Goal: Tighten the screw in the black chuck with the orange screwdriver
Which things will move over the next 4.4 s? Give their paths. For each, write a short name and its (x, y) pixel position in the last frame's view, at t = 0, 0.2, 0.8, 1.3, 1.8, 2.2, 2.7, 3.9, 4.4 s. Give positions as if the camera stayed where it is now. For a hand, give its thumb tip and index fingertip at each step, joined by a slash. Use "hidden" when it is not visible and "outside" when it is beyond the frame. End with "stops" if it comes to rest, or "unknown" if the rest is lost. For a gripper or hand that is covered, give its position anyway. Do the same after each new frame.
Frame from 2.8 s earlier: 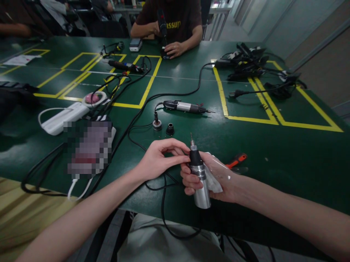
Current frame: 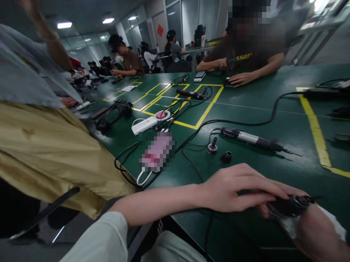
silver cylindrical motor with black chuck: (289, 207) (303, 212) (293, 203) (290, 203) (291, 203) (290, 202) (289, 201) (292, 202) (290, 198)
crumpled white tissue: (331, 224) outside (340, 225) (340, 224) (339, 225) (338, 224) (339, 225) (340, 222) (336, 220)
left hand: (281, 202)/(287, 202) (286, 205)/(289, 204) (260, 170)/(264, 177) (250, 159)/(265, 176) (250, 157)/(266, 175) (247, 156)/(268, 174) (243, 152)/(268, 172) (237, 156)/(260, 176) (223, 146)/(241, 159)
right hand: (270, 185)/(272, 203) (271, 184)/(269, 202) (277, 181)/(269, 199) (278, 182)/(268, 199) (278, 183)/(267, 198) (278, 182)/(268, 198) (277, 180)/(268, 196) (282, 179)/(272, 198) (281, 176)/(270, 194)

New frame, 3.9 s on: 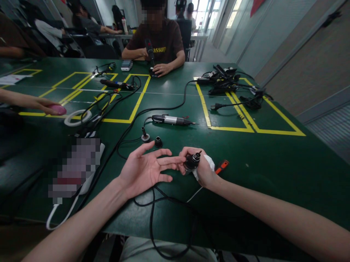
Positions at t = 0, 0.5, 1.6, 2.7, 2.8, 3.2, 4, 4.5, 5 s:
silver cylindrical motor with black chuck: (191, 162) (190, 160) (190, 159) (189, 163) (188, 163) (185, 169) (186, 168) (187, 166) (187, 164)
crumpled white tissue: (208, 163) (207, 162) (208, 162) (205, 161) (204, 160) (197, 174) stops
left hand: (157, 142)/(172, 154) (147, 137)/(159, 144) (162, 144)/(175, 154) (180, 162)/(182, 161) (180, 163)/(182, 162) (179, 161)/(177, 164) (173, 151)/(174, 157) (117, 122)/(136, 138) (121, 128)/(139, 144)
right hand: (184, 149)/(183, 165) (184, 147)/(182, 163) (184, 149)/(181, 163) (181, 148)/(179, 163) (179, 150)/(180, 165) (172, 148)/(178, 170) (173, 145)/(179, 167) (174, 147)/(182, 164) (176, 145)/(181, 164)

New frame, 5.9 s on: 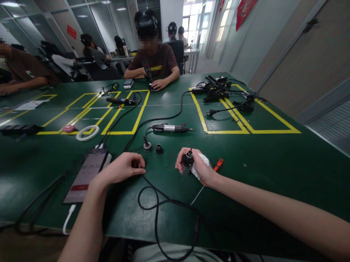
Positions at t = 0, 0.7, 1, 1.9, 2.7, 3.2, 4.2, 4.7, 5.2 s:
orange and black screwdriver: (215, 170) (215, 170) (215, 170) (211, 199) (136, 117) (163, 116) (169, 125) (176, 128) (181, 130)
crumpled white tissue: (201, 162) (205, 159) (203, 156) (205, 157) (204, 167) (208, 173) stops
left hand: (148, 171)/(142, 172) (182, 176)/(174, 181) (204, 190)/(201, 185) (194, 204)/(197, 208) (156, 129)/(158, 129) (176, 128)/(177, 132) (181, 137)/(184, 139) (185, 142)/(187, 142) (187, 146)/(187, 144)
right hand: (181, 149)/(181, 162) (182, 147)/(180, 160) (180, 148)/(181, 160) (180, 150)/(180, 159) (187, 148)/(181, 154) (191, 152)/(181, 159) stops

